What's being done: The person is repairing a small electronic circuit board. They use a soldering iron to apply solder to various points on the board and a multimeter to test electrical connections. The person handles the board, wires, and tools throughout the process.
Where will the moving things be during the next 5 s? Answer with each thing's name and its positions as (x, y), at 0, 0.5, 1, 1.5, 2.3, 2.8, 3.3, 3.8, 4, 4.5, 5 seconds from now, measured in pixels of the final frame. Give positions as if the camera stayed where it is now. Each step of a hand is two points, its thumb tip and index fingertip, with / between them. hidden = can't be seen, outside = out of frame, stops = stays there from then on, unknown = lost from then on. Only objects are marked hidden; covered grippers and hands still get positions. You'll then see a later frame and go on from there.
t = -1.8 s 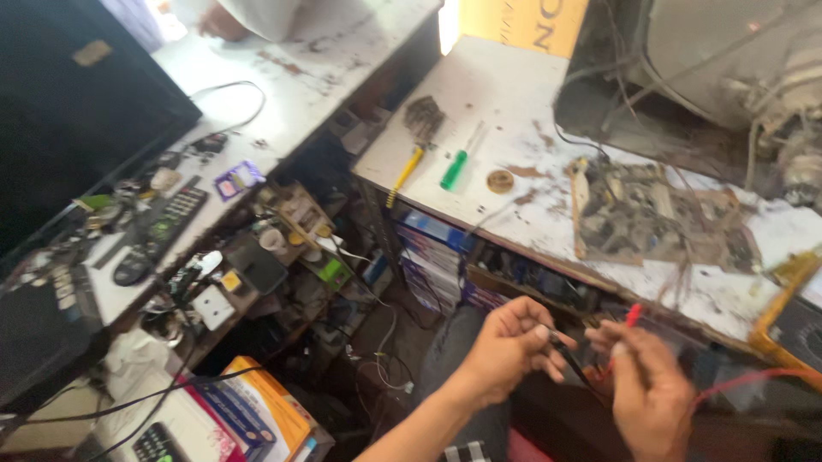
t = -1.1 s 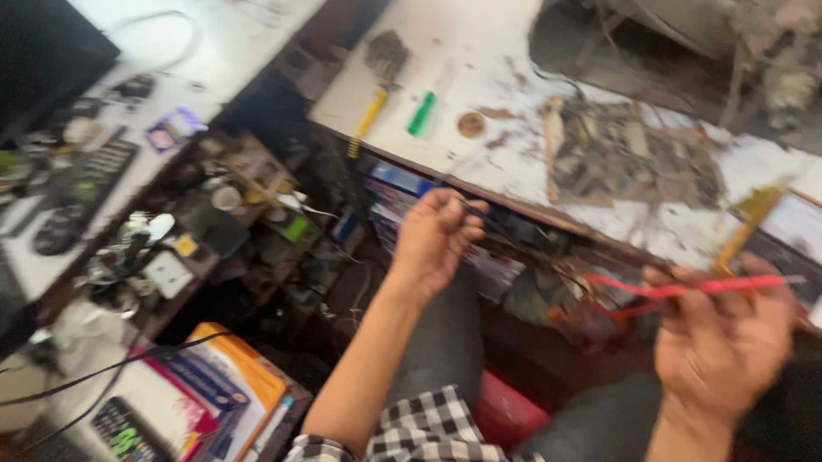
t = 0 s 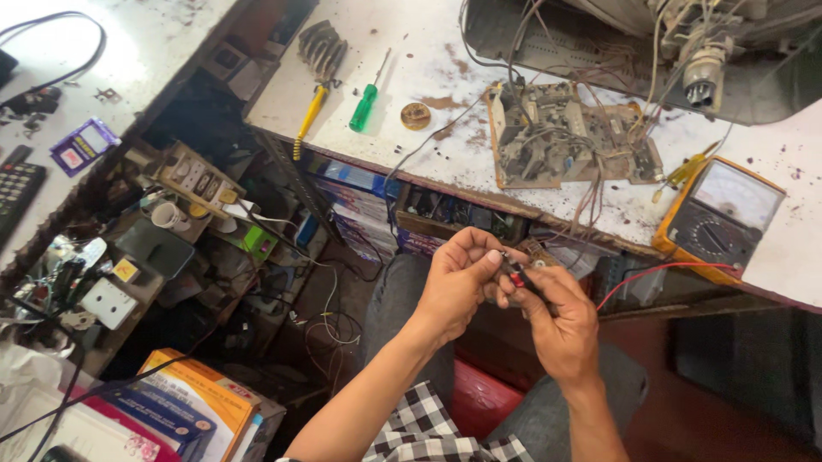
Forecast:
red multimeter probe: (518, 278) (515, 275) (511, 272) (514, 270) (516, 267) (518, 265) (519, 262) (517, 265) (514, 265) (532, 256) (618, 260)
black multimeter probe: (524, 277) (533, 270) (531, 265) (582, 260) hidden hidden (518, 275) (523, 281) (525, 284) (510, 270) (517, 273)
right hand: (521, 291)/(516, 277) (524, 285)/(542, 277) (521, 280)/(532, 267) (567, 271)/(579, 244) (529, 284)/(532, 258) (527, 284)/(528, 260) (524, 287)/(527, 261) (554, 278)/(547, 266) (542, 293)/(531, 295) (519, 279)/(513, 264) (583, 264)/(597, 258)

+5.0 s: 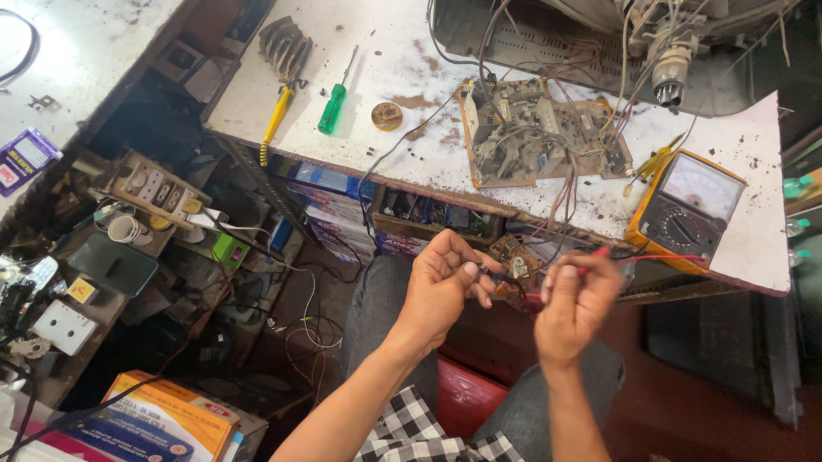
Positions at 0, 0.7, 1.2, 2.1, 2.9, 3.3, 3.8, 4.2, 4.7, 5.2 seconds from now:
red multimeter probe: (596, 258) (506, 276) (507, 277) (520, 308) hidden hidden hidden hidden hidden hidden
wooden tool drawer: (434, 217) (434, 217) (434, 217) (434, 217) (434, 217) (434, 217) (434, 217) (411, 209) (424, 221) (425, 230)
tiny electronic component: (479, 267) (485, 268) hidden hidden (421, 287) (411, 272) (394, 290) hidden hidden hidden
left hand: (478, 260)/(474, 259) (481, 264)/(482, 263) (477, 269)/(482, 265) (420, 304)/(415, 299) (416, 286)/(416, 287) (405, 270)/(406, 273) (389, 288)/(391, 289) (392, 314)/(393, 316) stops
right hand: (563, 264)/(575, 257) (508, 287)/(515, 264) (509, 288)/(516, 264) (518, 313)/(525, 297) (428, 285)/(424, 289) (417, 269)/(412, 275) (417, 279)/(410, 282) (428, 199)/(435, 188) (424, 237)/(439, 227) (412, 265)/(426, 257)

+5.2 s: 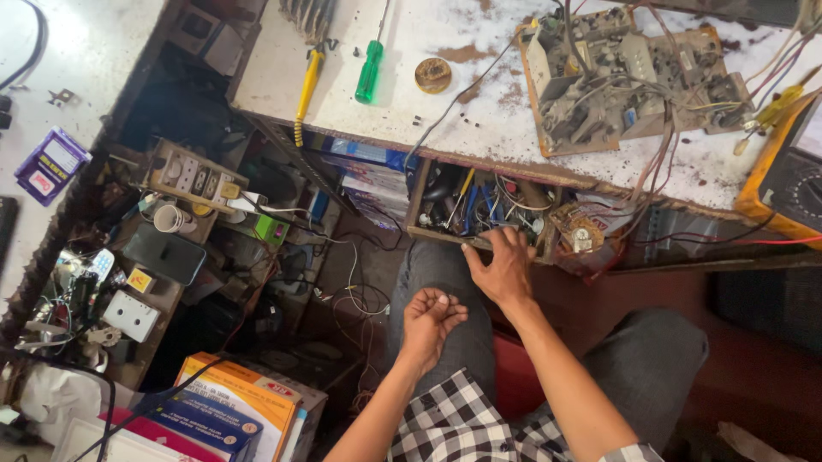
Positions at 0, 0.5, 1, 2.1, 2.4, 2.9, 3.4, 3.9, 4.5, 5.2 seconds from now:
tiny electronic component: hidden hidden hidden (483, 284) (501, 283) (465, 101) (443, 61) (440, 69) (443, 68) (446, 49)
left hand: (444, 297)/(446, 296) (442, 296)/(445, 296) (444, 297)/(445, 296) (475, 287)/(478, 287) (495, 281)/(494, 284) (456, 276)/(455, 275) (423, 271)/(423, 271) (419, 285)/(419, 284) stops
right hand: (467, 247)/(481, 237) (474, 279)/(485, 247) (477, 290)/(477, 277) (495, 293)/(492, 279) (511, 288)/(505, 283) (483, 106)/(472, 101) (447, 56)/(448, 47) (448, 68)/(447, 61) (450, 68)/(448, 60) (453, 47)/(455, 45)

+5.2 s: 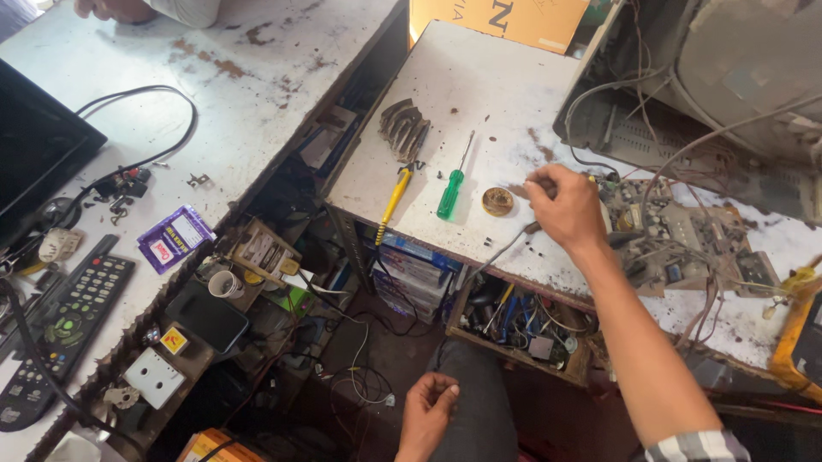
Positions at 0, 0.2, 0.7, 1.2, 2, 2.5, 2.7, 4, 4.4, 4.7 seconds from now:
small brown circuit board with white socket: (626, 362) (626, 362) (626, 362) (626, 362) (649, 382) (626, 390) (620, 388) (623, 383) stops
wooden tool drawer: (520, 325) (520, 325) (520, 325) (538, 300) (527, 295) stops
tiny electronic component: (521, 185) hidden hidden hidden hidden hidden hidden (633, 394) (634, 390) (642, 385)
left hand: (456, 388)/(456, 387) (473, 395)/(472, 391) (528, 373)/(521, 357) (553, 312)/(545, 302) (614, 377)/(600, 352) (598, 396)/(598, 353) (590, 394)/(591, 351) (600, 395)/(598, 350) stops
right hand: (529, 186)/(528, 182) (528, 288)/(527, 283) outside/(622, 454) (623, 445)/(620, 437) (671, 391)/(671, 387) (654, 384)/(650, 382) (702, 410)/(703, 406) (644, 401)/(646, 391) (643, 394)/(641, 381) (647, 392)/(650, 380)

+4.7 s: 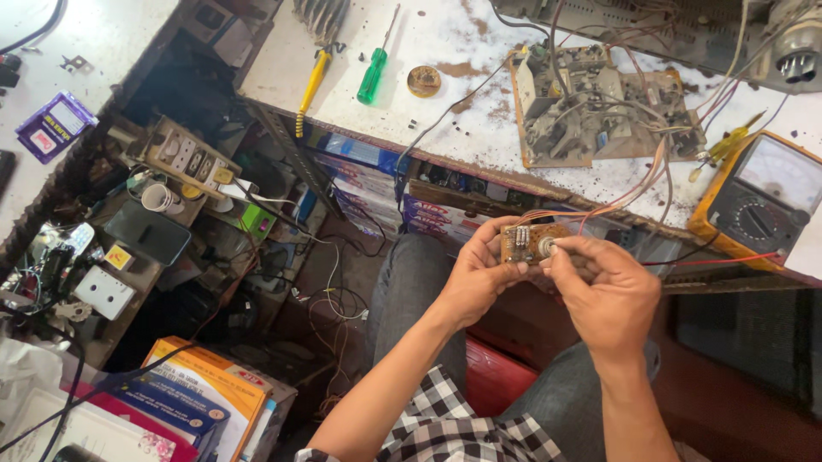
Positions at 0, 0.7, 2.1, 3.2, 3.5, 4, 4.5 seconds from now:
tiny electronic component: (551, 245) (530, 256) (530, 255) (535, 259) stops
left hand: (525, 267)/(525, 220) (526, 272)/(529, 227) (524, 274)/(529, 228) (529, 279)/(534, 230) stops
right hand: (556, 251)/(559, 239) (538, 261)/(543, 245) (538, 261)/(543, 249) (541, 269)/(548, 251) (540, 269)/(545, 254) stops

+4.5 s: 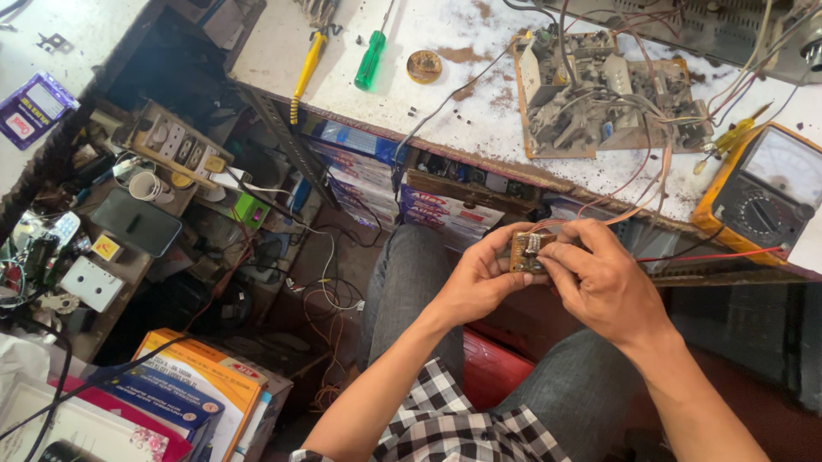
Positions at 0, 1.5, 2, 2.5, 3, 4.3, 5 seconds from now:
small brown circuit board with white socket: (532, 252) (536, 248) (523, 243) (518, 253) (508, 246) (518, 254) (521, 253)
tiny electronic component: (537, 255) (529, 254) hidden hidden hidden (426, 55) (427, 56)
left hand: (531, 278)/(536, 226) (527, 274)/(530, 223) (519, 268)/(521, 223) (508, 266)/(511, 233) stops
right hand: (545, 266)/(545, 249) (538, 272)/(538, 253) (539, 255)/(540, 240) (465, 126)/(468, 116) (408, 118)/(410, 117) (433, 52)/(431, 48) (432, 53)/(430, 49)

